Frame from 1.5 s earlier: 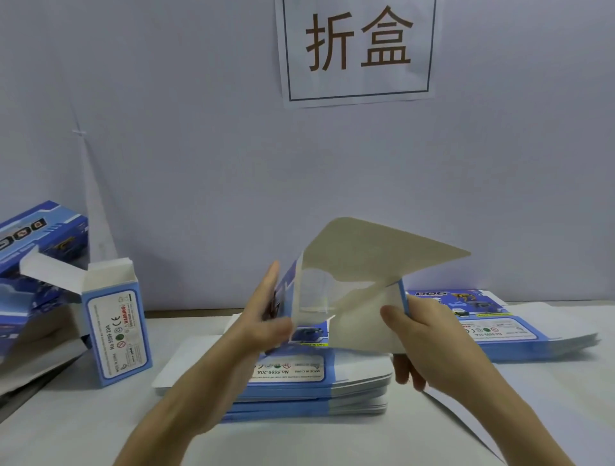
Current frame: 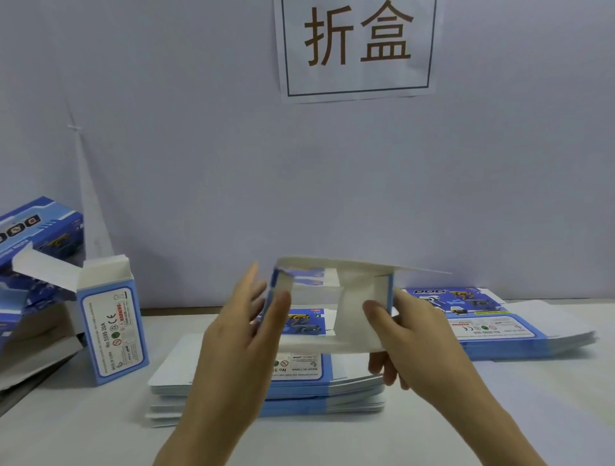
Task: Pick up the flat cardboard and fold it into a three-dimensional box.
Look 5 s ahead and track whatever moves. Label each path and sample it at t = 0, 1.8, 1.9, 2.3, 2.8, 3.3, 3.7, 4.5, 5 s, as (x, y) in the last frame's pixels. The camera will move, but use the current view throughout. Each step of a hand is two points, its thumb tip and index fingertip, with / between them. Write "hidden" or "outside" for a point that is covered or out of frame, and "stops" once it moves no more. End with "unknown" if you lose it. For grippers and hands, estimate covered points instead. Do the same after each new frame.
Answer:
blue robot dog toy box: (332, 306) (321, 303) (301, 298) (291, 311) (289, 311) (292, 311) (293, 312) (293, 315) (293, 318)
right hand: (371, 302)/(366, 319) (396, 282)/(380, 283) (411, 266)/(403, 266) (421, 267)/(419, 234) (436, 255)/(400, 251) (430, 262)/(406, 263) (413, 260)/(405, 240) (372, 278)/(355, 245) (368, 278)/(351, 242)

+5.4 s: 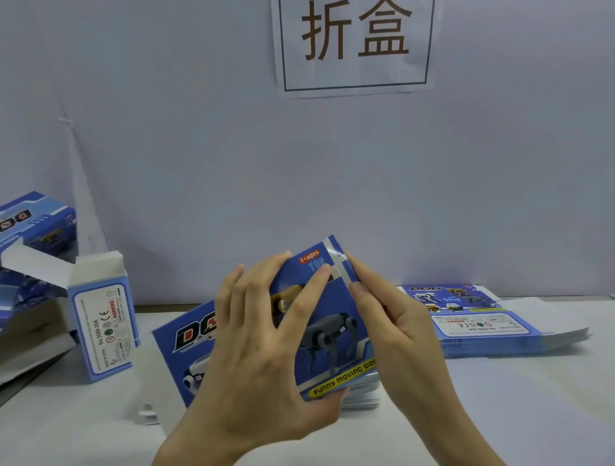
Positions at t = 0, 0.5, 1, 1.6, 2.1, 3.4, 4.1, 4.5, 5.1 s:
blue robot dog toy box: (274, 331) (270, 333) (273, 336) (250, 326) (310, 259) (313, 318) (312, 320) (304, 323) (301, 325)
left hand: (351, 382)/(320, 265) (342, 380)/(310, 258) (346, 393)/(318, 261) (311, 379)/(296, 268) (251, 278)/(176, 244) (260, 292)/(252, 310) (266, 282)/(255, 304) (229, 301)/(255, 291) (239, 283)/(241, 292)
right hand: (351, 284)/(335, 257) (320, 325)/(321, 245) (326, 334)/(321, 248) (303, 325)/(306, 287) (344, 299)/(387, 256) (383, 289)/(376, 255) (354, 282)/(342, 281) (364, 293)/(349, 297) (356, 293)/(345, 297)

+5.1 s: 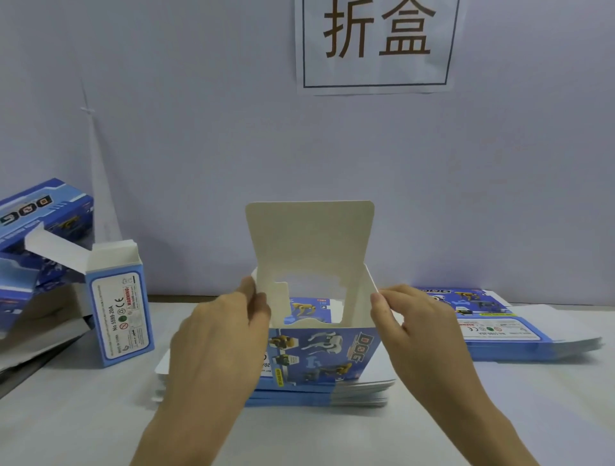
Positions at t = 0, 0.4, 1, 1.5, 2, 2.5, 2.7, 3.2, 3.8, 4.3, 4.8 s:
blue robot dog toy box: (317, 319) (335, 319) (338, 313) (340, 332) (336, 305) (336, 315) (327, 304) (338, 308) (349, 320) (341, 316) (304, 312)
left hand: (258, 274)/(259, 284) (275, 279)/(289, 285) (358, 342)/(313, 258) (336, 333)/(327, 292) (347, 378)/(289, 253) (345, 389)/(295, 258) (339, 382)/(284, 250) (342, 384)/(291, 257) (357, 392)/(314, 271) (355, 387)/(301, 264) (343, 322)/(248, 248)
right hand: (373, 290)/(361, 294) (390, 296)/(410, 336) (394, 300)/(382, 272) (410, 266)/(403, 259) (415, 257)/(420, 249) (362, 328)/(352, 335) (383, 293)/(370, 293) (432, 269)/(446, 232) (462, 250)/(445, 247) (449, 247)/(428, 256) (340, 343)/(352, 268)

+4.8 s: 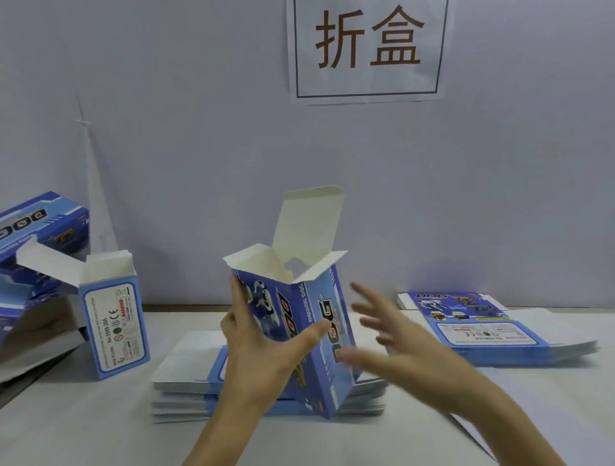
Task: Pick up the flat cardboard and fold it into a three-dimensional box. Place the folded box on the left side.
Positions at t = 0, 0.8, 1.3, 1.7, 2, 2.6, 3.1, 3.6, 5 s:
blue robot dog toy box: (298, 322) (324, 300) (319, 301) (345, 282) (349, 299) (222, 267) outside hidden hidden
blue robot dog cardboard box blank: (221, 354) (221, 354) (221, 354) (221, 354) (221, 354) (221, 354) (221, 354) (221, 354) (274, 360)
left hand: (336, 332)/(242, 258) (304, 298)/(294, 333) (288, 303)/(297, 331) (311, 333)/(301, 322) (310, 337)/(294, 291) (178, 299)/(188, 298) (143, 291)/(121, 283) (99, 308)/(90, 312) (282, 399)/(281, 350)
right hand: (333, 353)/(345, 277) (357, 319)/(374, 256) (360, 330)/(377, 250) (355, 339)/(357, 312) (349, 345)/(349, 298) (273, 287)/(273, 280) (254, 358)/(255, 336) (254, 368)/(248, 341) (294, 364)/(277, 368)

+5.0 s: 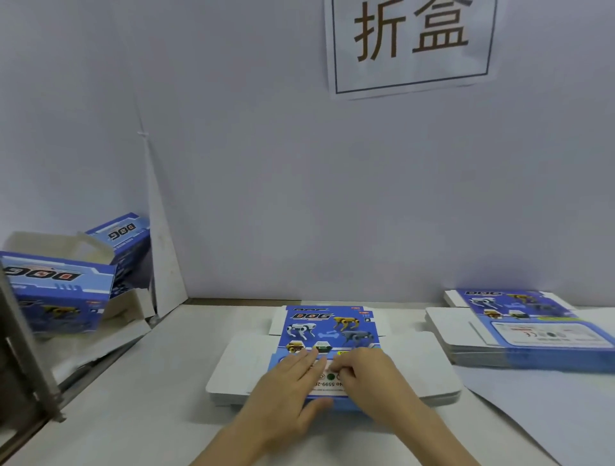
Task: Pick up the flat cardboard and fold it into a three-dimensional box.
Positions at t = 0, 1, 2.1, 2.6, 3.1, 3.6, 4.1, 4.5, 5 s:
blue robot dog cardboard box blank: (329, 351) (337, 352) (357, 259) (353, 260) (365, 275) (367, 275) (363, 272) (349, 269) (342, 297)
left hand: (332, 391)/(328, 344) (314, 395)/(329, 380) (298, 245)/(279, 207) (324, 257)/(309, 217) (332, 290)/(304, 257) (315, 281)/(298, 250) (312, 280)/(294, 248) (350, 290)/(310, 241) (354, 292)/(344, 268)
right hand: (342, 358)/(325, 361) (346, 355)/(347, 364) (401, 250)/(415, 220) (350, 299)/(333, 270) (397, 279)/(386, 281) (399, 276)/(387, 267) (404, 278)/(389, 268) (371, 285)/(365, 246) (360, 289)/(347, 243)

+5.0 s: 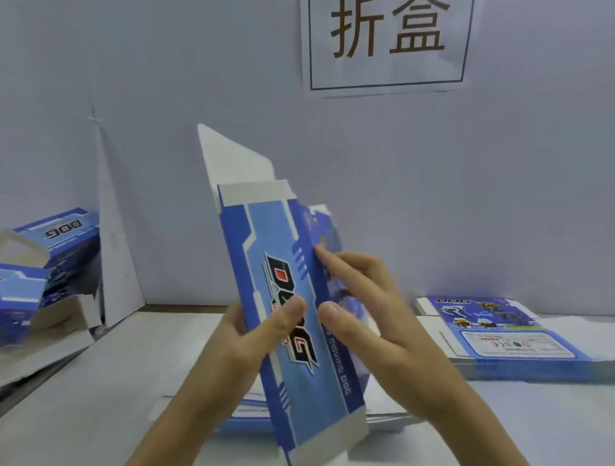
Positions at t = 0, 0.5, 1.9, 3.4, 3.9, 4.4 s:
blue robot dog cardboard box blank: (298, 317) (342, 279) (348, 288) (333, 283) (342, 298) (342, 320)
left hand: (315, 310)/(308, 279) (290, 307)/(253, 213) (323, 364)/(286, 259) (322, 356)/(290, 259) (296, 258)/(316, 250) (345, 298)/(333, 297)
right hand: (322, 305)/(311, 251) (394, 298)/(376, 277) (446, 279)/(379, 243) (387, 269)/(378, 295) (394, 291)/(416, 325) (390, 301)/(391, 332)

